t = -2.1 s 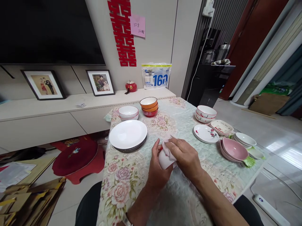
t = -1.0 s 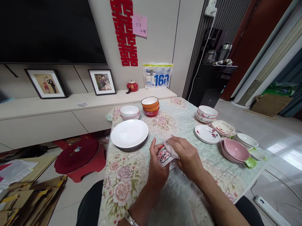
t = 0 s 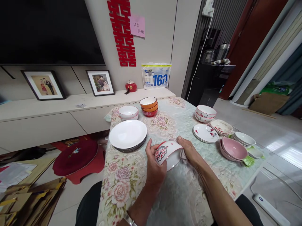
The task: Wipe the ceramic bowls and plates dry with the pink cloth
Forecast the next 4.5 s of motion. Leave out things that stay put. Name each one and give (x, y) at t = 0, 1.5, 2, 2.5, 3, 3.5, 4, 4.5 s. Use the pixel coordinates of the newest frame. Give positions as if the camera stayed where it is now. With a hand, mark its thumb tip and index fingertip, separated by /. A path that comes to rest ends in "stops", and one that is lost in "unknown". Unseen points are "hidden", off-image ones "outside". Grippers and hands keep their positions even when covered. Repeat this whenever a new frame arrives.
pale pink cloth: (183, 153) (172, 145) (176, 139) (168, 145) (177, 141) (162, 150) (175, 140) hidden
left hand: (166, 157)/(152, 140) (172, 161)/(158, 141) (165, 155)/(156, 142) (171, 159)/(157, 140) (166, 154)/(155, 141) (169, 156)/(155, 140) (167, 155)/(156, 142) (160, 146)/(162, 144)
right hand: (178, 136)/(173, 145) (176, 144)/(168, 144) (175, 146)/(172, 138) (174, 150)/(165, 145) (175, 149)/(171, 145) (166, 154)/(160, 150) (175, 148)/(170, 143) unknown

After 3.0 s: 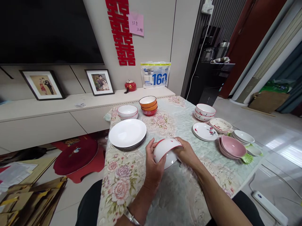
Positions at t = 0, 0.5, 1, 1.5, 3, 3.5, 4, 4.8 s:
white bowl with red rim and pattern: (167, 153) (162, 156) (168, 153) (168, 148) (166, 144) stops
pale pink cloth: (176, 139) (161, 148) (174, 138) hidden (164, 158) (163, 157) (162, 157) (166, 168)
left hand: (165, 152)/(154, 139) (168, 154)/(155, 139) (166, 153)/(155, 140) (159, 144)/(161, 142) (160, 145)/(157, 140) (160, 145)/(157, 139) (156, 144)/(155, 138) (160, 147)/(154, 137)
right hand: (175, 148)/(170, 144) (164, 152)/(159, 148) (174, 146)/(169, 142) unknown

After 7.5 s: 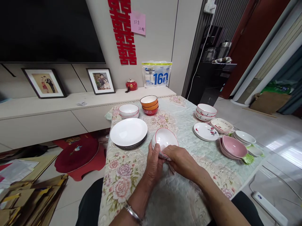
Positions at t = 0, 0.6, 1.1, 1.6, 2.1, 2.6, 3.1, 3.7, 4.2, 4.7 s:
white bowl with red rim and pattern: (165, 143) (166, 143) (166, 143) (165, 143) (165, 143) (165, 143) (166, 143) (176, 147) (181, 155) (172, 155)
pale pink cloth: (170, 167) (168, 169) (170, 168) (171, 167) (172, 167) (173, 167) (172, 167) (189, 148) (194, 146) (173, 146)
right hand: (169, 159)/(166, 161) (166, 159)/(164, 159) (168, 159)/(164, 161) (168, 159)/(165, 161) (171, 160)/(166, 161) (171, 158)/(168, 162) (170, 160)/(167, 161) (186, 134)/(186, 140) (188, 132)/(188, 138) (173, 146)/(170, 146)

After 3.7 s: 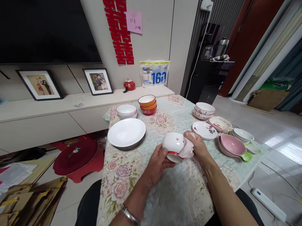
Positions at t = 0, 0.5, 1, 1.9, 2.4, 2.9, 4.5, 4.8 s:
white bowl with red rim and pattern: (174, 147) (179, 155) (170, 155) (171, 150) (171, 153) (178, 154) (165, 152) (174, 152)
pale pink cloth: (187, 148) (192, 145) (170, 145) (179, 140) (176, 148) hidden (161, 143) (188, 148)
left hand: (167, 148)/(169, 144) (179, 167)/(173, 153) (180, 164)/(171, 156) (175, 158)/(170, 149) (176, 160)/(174, 153) (174, 158)/(173, 155) (171, 156)/(170, 149) (171, 158)/(171, 150)
right hand: (184, 133)/(184, 139) (186, 131)/(186, 137) (170, 146)/(168, 146) (177, 135)/(175, 133) (175, 139)/(170, 136) unknown

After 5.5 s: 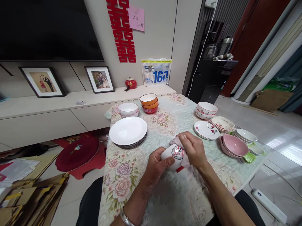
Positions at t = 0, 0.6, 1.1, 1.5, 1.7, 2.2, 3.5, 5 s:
white bowl with red rim and pattern: (174, 156) (175, 153) (172, 154) (174, 151) (168, 153) (177, 151) (174, 153) (170, 147)
pale pink cloth: (182, 149) (183, 143) (174, 144) (179, 134) (169, 141) (190, 145) (184, 144) (177, 148)
left hand: (174, 159)/(171, 157) (173, 156)/(169, 156) (174, 157)/(173, 152) (171, 154)/(169, 150) (172, 154)/(171, 149) (171, 155)/(171, 149) (174, 158)/(171, 155) (173, 155)/(170, 151)
right hand: (181, 136)/(176, 139) (185, 131)/(178, 134) (177, 138)/(171, 135) (185, 132)/(179, 133) (174, 142)/(169, 134) (186, 130)/(180, 134) (184, 133)/(178, 133) (182, 137)/(176, 130)

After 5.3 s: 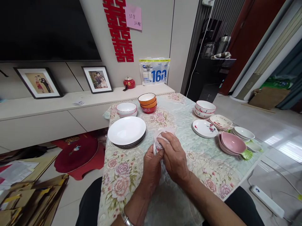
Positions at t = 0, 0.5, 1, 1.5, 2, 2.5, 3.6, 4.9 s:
white bowl with red rim and pattern: (159, 148) (177, 152) (175, 157) (172, 157) (164, 154) (175, 152) (173, 156) (176, 153)
pale pink cloth: (162, 137) (194, 159) (191, 160) (181, 158) (162, 148) (193, 157) (185, 157) (196, 160)
left hand: (166, 148)/(164, 143) (174, 159)/(172, 154) (172, 157)/(167, 160) (174, 158)/(169, 159) (172, 157)/(170, 155) (168, 154)/(166, 153) (169, 155)/(165, 159) (169, 156)/(174, 150)
right hand: (167, 147)/(160, 137) (184, 130)/(177, 132) (179, 134)/(177, 141) (175, 137)/(170, 139) (169, 144)/(162, 141) (182, 130)/(177, 134) (180, 132)/(174, 135) (184, 129)/(179, 136)

